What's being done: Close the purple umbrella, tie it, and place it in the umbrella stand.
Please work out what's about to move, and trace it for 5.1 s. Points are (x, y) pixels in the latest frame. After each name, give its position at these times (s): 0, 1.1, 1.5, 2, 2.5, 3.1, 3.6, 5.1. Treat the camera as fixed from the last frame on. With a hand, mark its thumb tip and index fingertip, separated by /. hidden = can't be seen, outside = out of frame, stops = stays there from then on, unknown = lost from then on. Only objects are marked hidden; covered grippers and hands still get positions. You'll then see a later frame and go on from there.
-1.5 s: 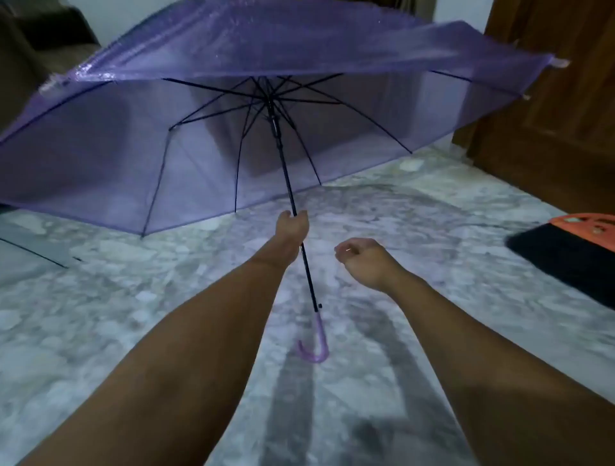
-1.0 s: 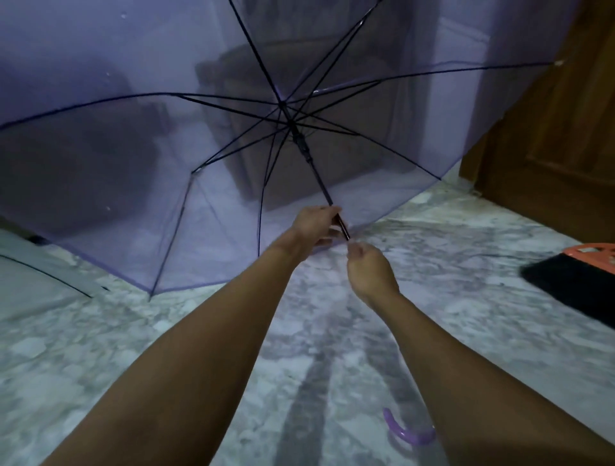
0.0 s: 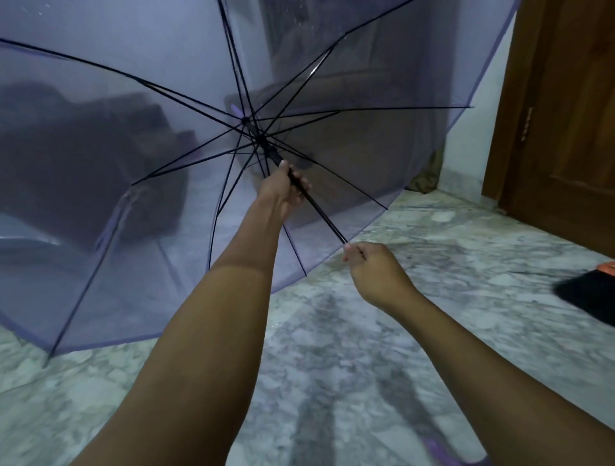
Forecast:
purple umbrella: (261, 141) (307, 143) (270, 149) (343, 139) (355, 132) (347, 142) (324, 123) hidden
left hand: (288, 164)/(297, 172) (329, 174)/(332, 181) (293, 177)/(297, 182) (368, 195)/(380, 201) (383, 196)/(396, 198) (342, 145)/(303, 172) (350, 160)/(348, 168) unknown
right hand: (348, 240)/(343, 261) (335, 212)/(345, 225) (334, 235)/(342, 258) (369, 200)/(357, 215) (381, 204)/(376, 226) (365, 220)/(372, 248) (381, 202)/(380, 231) unknown

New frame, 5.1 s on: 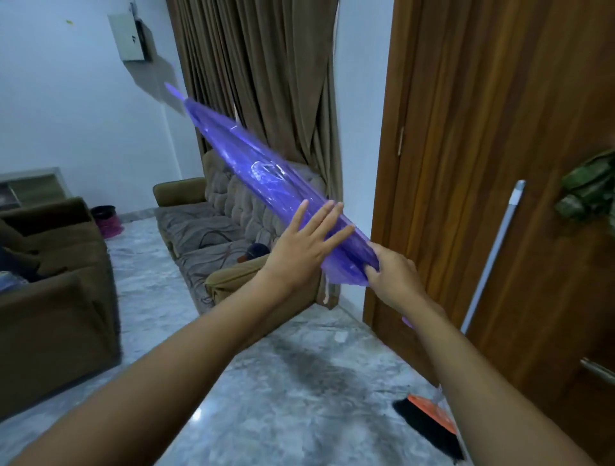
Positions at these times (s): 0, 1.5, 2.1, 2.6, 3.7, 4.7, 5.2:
purple umbrella: (288, 197) (247, 289) (242, 293) (237, 310) (244, 331) (245, 341) (234, 332)
left hand: (317, 259)/(345, 223) (246, 254)/(261, 258) (245, 266)/(245, 262) (222, 267)/(226, 264) (230, 288)/(224, 278) (241, 316)/(232, 293) (253, 335)/(236, 288)
right hand: (365, 266)/(359, 244) (240, 301)/(256, 270) (233, 320)/(234, 287) (254, 297)/(261, 283) (254, 293)/(255, 302) (263, 299)/(262, 303) (248, 294)/(246, 301)

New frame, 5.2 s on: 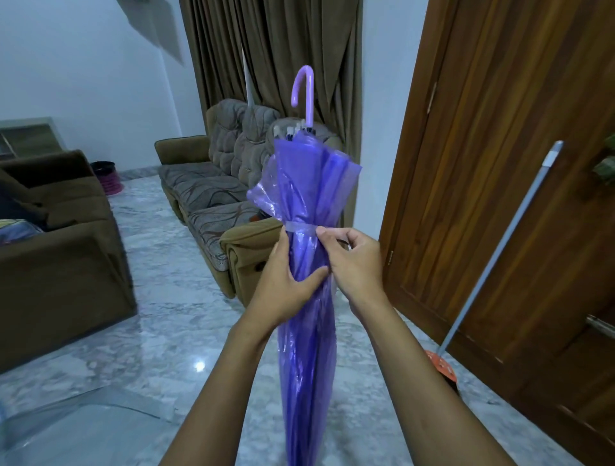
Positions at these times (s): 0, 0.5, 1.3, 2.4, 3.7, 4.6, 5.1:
purple umbrella: (307, 264) (305, 275) (294, 259) (305, 262) (301, 254) (304, 277) (292, 254)
left hand: (329, 266)/(306, 224) (303, 258)/(291, 226) (306, 266)/(284, 227) (327, 283)/(300, 219) (314, 270)/(308, 220) (308, 262)/(297, 230) (313, 265)/(292, 213)
right hand: (321, 229)/(318, 236) (321, 229)/(315, 230) (309, 229)/(300, 237) (318, 225)/(318, 227) (311, 223)/(310, 222) (317, 237)/(312, 237) (309, 226)/(311, 234)

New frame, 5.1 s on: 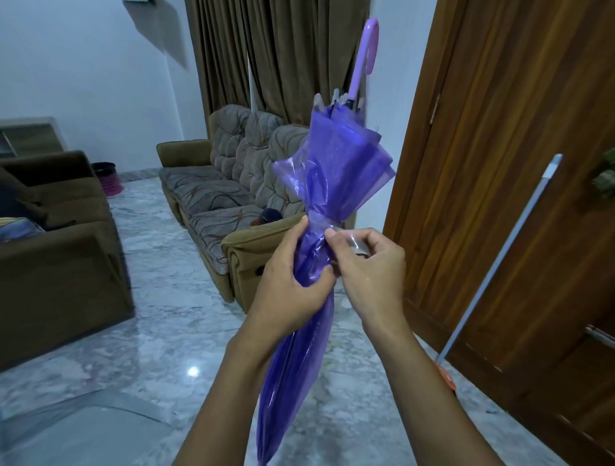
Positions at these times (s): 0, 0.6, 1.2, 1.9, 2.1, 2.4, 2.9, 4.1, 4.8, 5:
purple umbrella: (313, 255) (319, 274) (309, 254) (310, 266) (318, 261) (310, 247) (296, 252) (305, 258) (320, 271) (321, 282)
left hand: (334, 266)/(312, 215) (319, 269)/(318, 237) (331, 261)/(328, 223) (304, 259)/(319, 233) (310, 253)/(304, 226) (328, 262)/(311, 220) (306, 267)/(295, 226) (310, 269)/(305, 234) (313, 264)/(319, 240) (322, 264)/(325, 245)
right hand: (330, 229)/(332, 236) (336, 241)/(328, 241) (326, 229)/(323, 233) (324, 236)/(323, 238) (330, 233)/(338, 238) (325, 221)/(329, 224) (308, 234)/(308, 230) (329, 238)/(318, 235) (330, 239)/(311, 244) (330, 240)/(310, 245)

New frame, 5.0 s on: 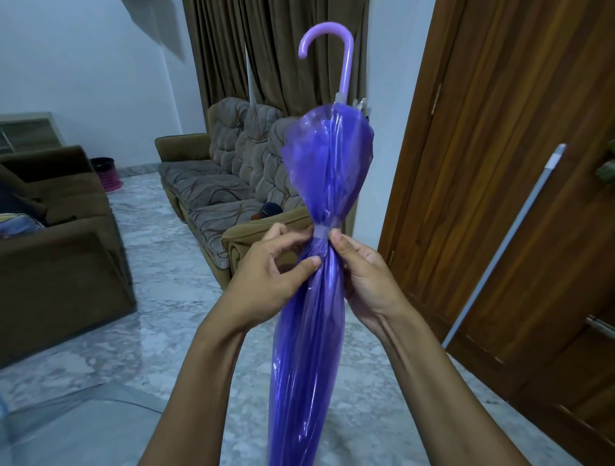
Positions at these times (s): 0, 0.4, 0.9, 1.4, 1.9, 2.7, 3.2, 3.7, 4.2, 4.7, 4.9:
purple umbrella: (322, 274) (324, 269) (418, 247) outside outside outside outside outside outside outside outside
left hand: (322, 256)/(326, 237) (317, 232)/(327, 229) (425, 238)/(408, 224) outside outside outside outside outside outside outside outside
right hand: (330, 232)/(310, 237) (339, 237)/(319, 242) (409, 263)/(418, 244) outside outside outside outside outside outside outside outside

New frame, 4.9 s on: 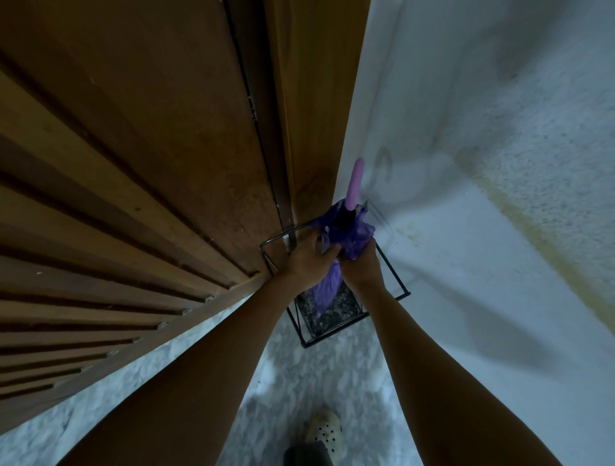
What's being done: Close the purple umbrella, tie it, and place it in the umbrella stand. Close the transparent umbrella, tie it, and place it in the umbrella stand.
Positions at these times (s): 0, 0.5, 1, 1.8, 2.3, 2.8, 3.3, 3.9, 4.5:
purple umbrella: (343, 240) (344, 242) (363, 390) hidden hidden hidden hidden hidden hidden
left hand: (339, 242)/(330, 225) (316, 255)/(312, 240) unknown
right hand: (334, 249)/(349, 237) (356, 231)/(362, 233) outside unknown

